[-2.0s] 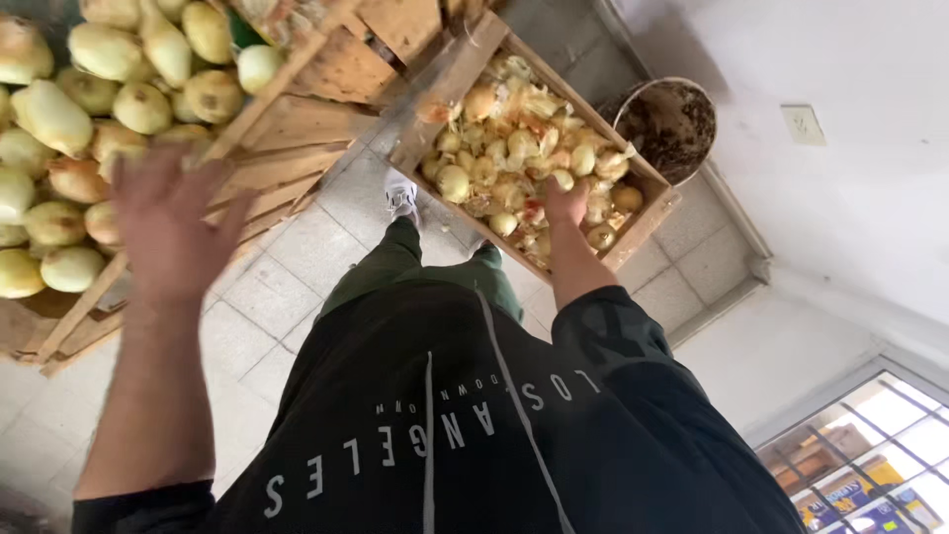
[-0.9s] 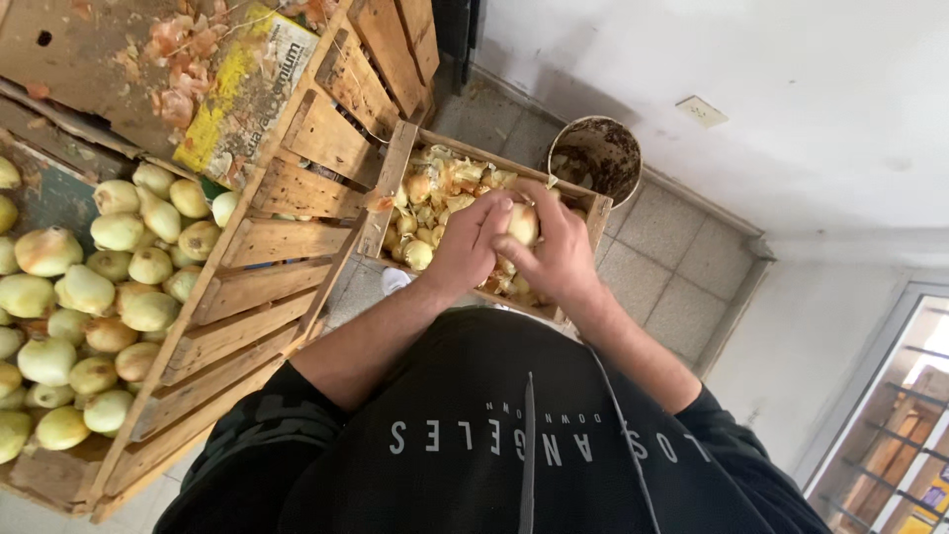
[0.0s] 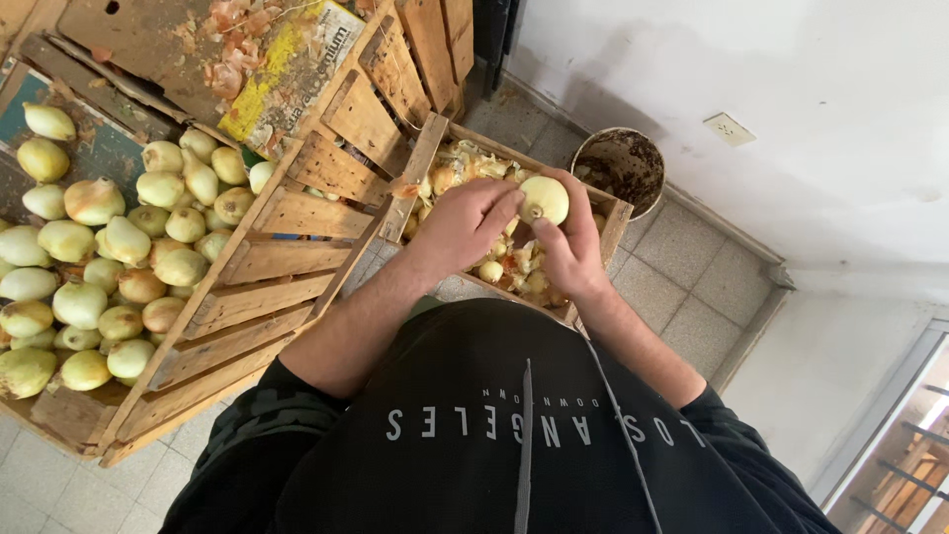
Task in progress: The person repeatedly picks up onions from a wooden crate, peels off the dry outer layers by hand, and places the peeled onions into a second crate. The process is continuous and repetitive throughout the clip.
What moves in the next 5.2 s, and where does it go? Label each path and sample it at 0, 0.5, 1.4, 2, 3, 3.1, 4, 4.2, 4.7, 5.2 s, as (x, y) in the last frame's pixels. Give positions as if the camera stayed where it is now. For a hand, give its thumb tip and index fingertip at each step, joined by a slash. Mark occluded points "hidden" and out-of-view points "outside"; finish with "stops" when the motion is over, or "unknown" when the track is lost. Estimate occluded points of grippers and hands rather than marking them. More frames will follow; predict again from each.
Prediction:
pale yellow onion: (543, 200) (546, 200) (543, 196) (545, 190) (552, 197) (552, 196) (543, 199) (541, 202) (532, 220) (540, 203)
left hand: (519, 194)/(528, 187) (522, 215)/(527, 199) (509, 191)/(505, 194) (512, 193)/(507, 197) (523, 206)/(523, 194) (521, 201)/(521, 194) (519, 216)/(527, 205) (515, 212)/(516, 208) (483, 160)/(478, 165) (503, 201)/(503, 201)
right hand: (542, 218)/(543, 172) (540, 224)/(549, 168) (536, 220)/(560, 165) (531, 216)/(563, 159) (557, 219)/(561, 162) (558, 218)/(563, 163) (549, 215)/(539, 168) (546, 219)/(552, 167) (546, 232)/(545, 189) (557, 219)/(560, 175)

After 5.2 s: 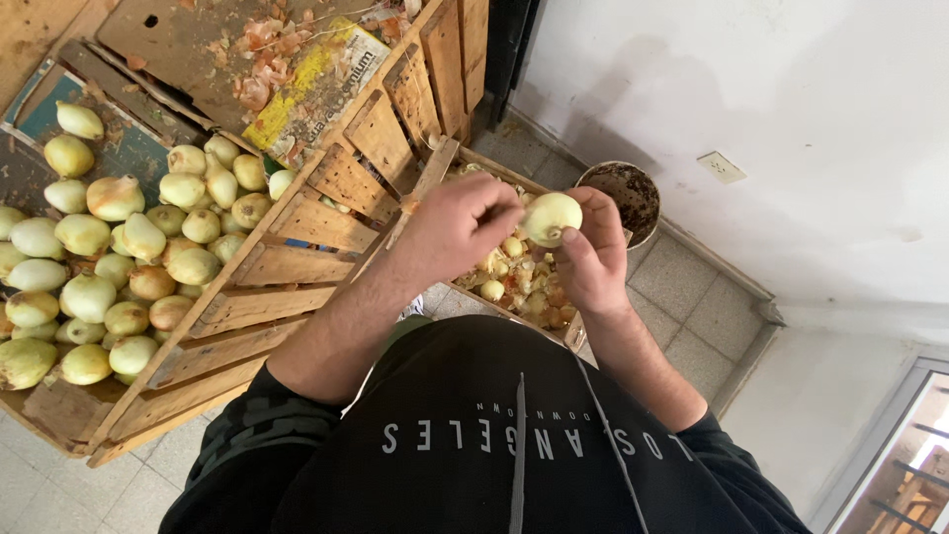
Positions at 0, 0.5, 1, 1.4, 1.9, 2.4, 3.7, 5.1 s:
pale yellow onion: (552, 218) (569, 210) (549, 219) (542, 220) (540, 229) (539, 215) (522, 230) (522, 234)
left hand: (518, 213)/(518, 213) (517, 194)/(510, 196) (534, 229)/(540, 199) (526, 219)/(526, 219) (476, 195)/(472, 188) (519, 223)/(531, 213) (487, 197)/(477, 196) (504, 232)/(499, 215)
right hand: (567, 233)/(571, 193) (556, 229)/(566, 190) (526, 244)/(566, 192) (521, 237)/(552, 191) (520, 249)/(552, 197) (507, 239)/(538, 192) (508, 253)/(528, 202) (508, 256)/(537, 208)

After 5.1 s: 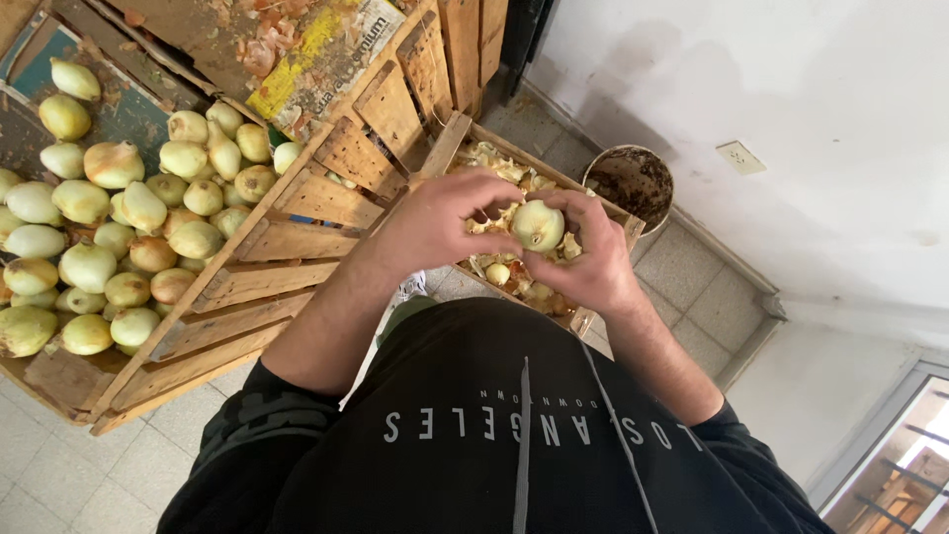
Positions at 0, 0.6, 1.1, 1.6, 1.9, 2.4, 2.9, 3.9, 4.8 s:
pale yellow onion: (537, 225) (539, 220) (532, 225) (528, 212) (529, 204) (548, 219) (399, 213) hidden hidden
left hand: (519, 224)/(514, 205) (515, 225)/(527, 205) (515, 228)/(520, 221) (497, 180)/(504, 173) (549, 244)/(543, 173) (517, 226)/(499, 243) (422, 229)/(404, 197) (356, 240)/(345, 227) (554, 223)/(562, 215)
right hand: (521, 247)/(555, 199) (520, 245)/(546, 196) (521, 244)/(533, 192) (531, 236)/(544, 185) (539, 225)/(540, 183) (537, 230)/(554, 192) (467, 210)/(449, 206) (516, 239)/(517, 238) (564, 228)/(566, 213)

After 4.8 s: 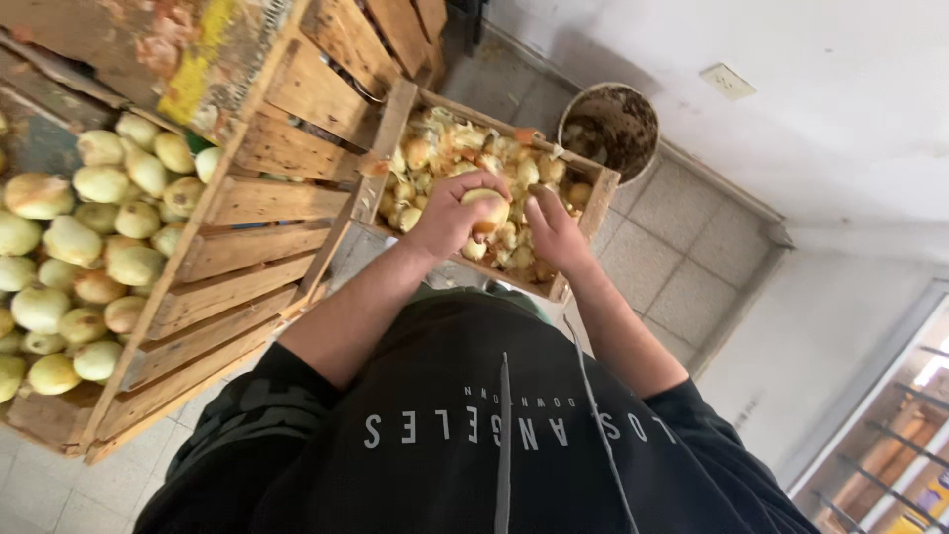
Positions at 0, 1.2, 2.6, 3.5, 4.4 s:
yellow onion with orange patch: (483, 209) (493, 221) (500, 226) (387, 230) outside
left hand: (501, 204)/(510, 192) (518, 228)/(512, 192) (505, 232)/(505, 219) (469, 201)/(472, 173) (27, 226)/outside
right hand: (523, 200)/(527, 182) (560, 179)/(522, 176) (556, 176)/(519, 187) (513, 178)/(517, 166) (520, 261)/(533, 254)

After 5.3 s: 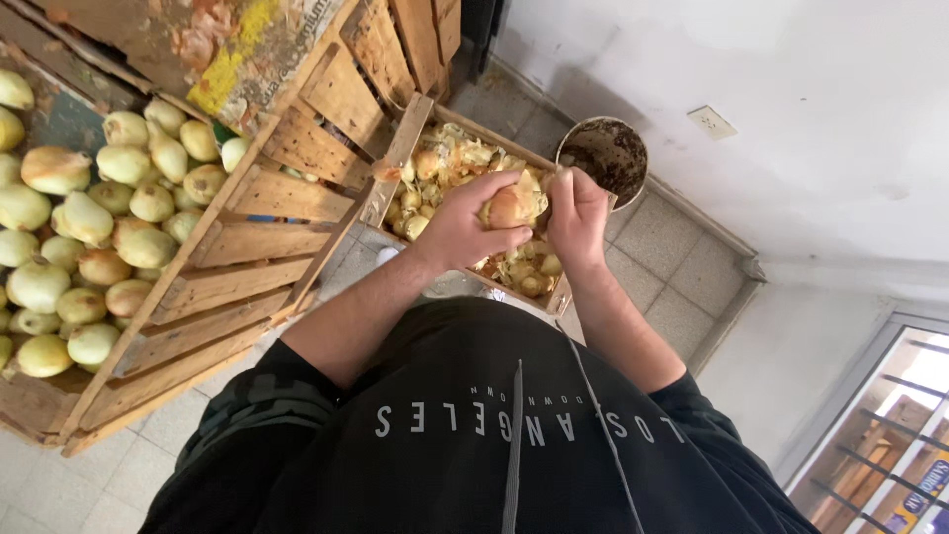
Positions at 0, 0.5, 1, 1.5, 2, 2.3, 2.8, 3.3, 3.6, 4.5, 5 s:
golden onion with thick neck: (512, 203) (525, 187) (524, 207) (542, 177) (538, 181) (540, 179) (550, 168) (584, 146) (566, 152) (517, 185) (480, 204)
left hand: (529, 237)/(523, 180) (520, 172)/(536, 174) (512, 147)/(491, 181) (541, 214)/(552, 139) (529, 225)/(526, 167) (523, 189)/(513, 186) (536, 178)/(550, 129) (537, 207)/(531, 209) (539, 201)/(541, 127) (496, 198)/(484, 200) (446, 208)/(450, 194)
right hand: (558, 170)/(535, 192) (524, 189)/(515, 152) (570, 191)/(518, 168) (555, 188)/(566, 126) (541, 212)/(559, 135) (534, 212)/(546, 142) (535, 201)/(566, 133) (595, 164)/(616, 119) (568, 172)/(602, 131) (517, 204)/(537, 163) (479, 218)/(493, 193)

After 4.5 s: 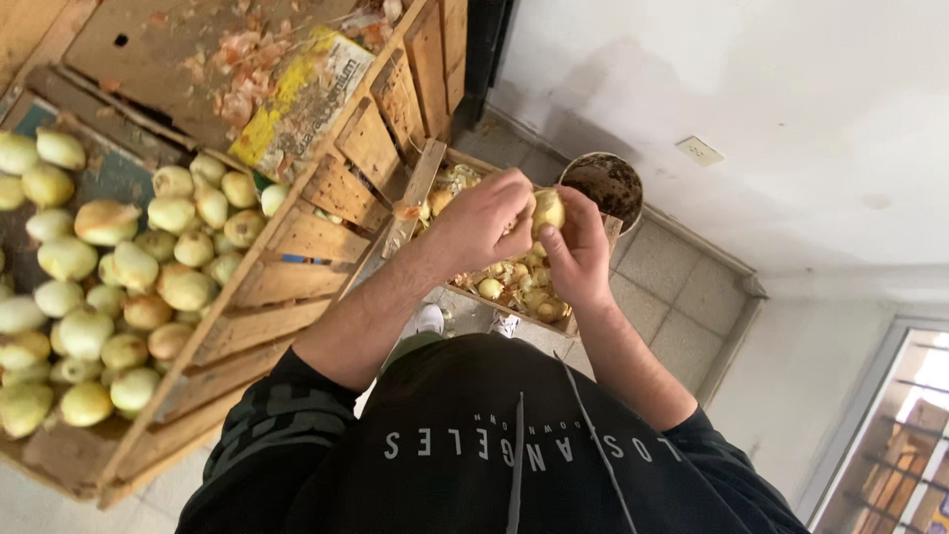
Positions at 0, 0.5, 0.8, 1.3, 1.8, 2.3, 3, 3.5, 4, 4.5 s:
golden onion with thick neck: (544, 211) (511, 230) (479, 233) (493, 237) (511, 240) (531, 236) (647, 192) hidden hidden hidden
round yellow-green onion: (440, 265) (440, 265) (440, 265) (440, 265) (440, 265) hidden hidden (423, 261) (444, 252) (450, 245)
left hand: (530, 222)/(518, 225) (487, 233)/(488, 221) (470, 224)/(466, 224) (479, 217)/(474, 214) (454, 188)/(449, 194) (527, 225)/(528, 213) (510, 217)/(504, 224) (447, 278)/(436, 260) (444, 241)/(438, 241) (445, 231)/(447, 236)
right hand: (546, 228)/(561, 190) (510, 242)/(522, 219) (496, 226)/(490, 214) (519, 234)/(508, 230) (544, 230)/(534, 222) (577, 214)/(541, 205) (644, 180)/(640, 178) (576, 283)/(580, 277) (515, 361)/(512, 352) (509, 353)/(503, 351)

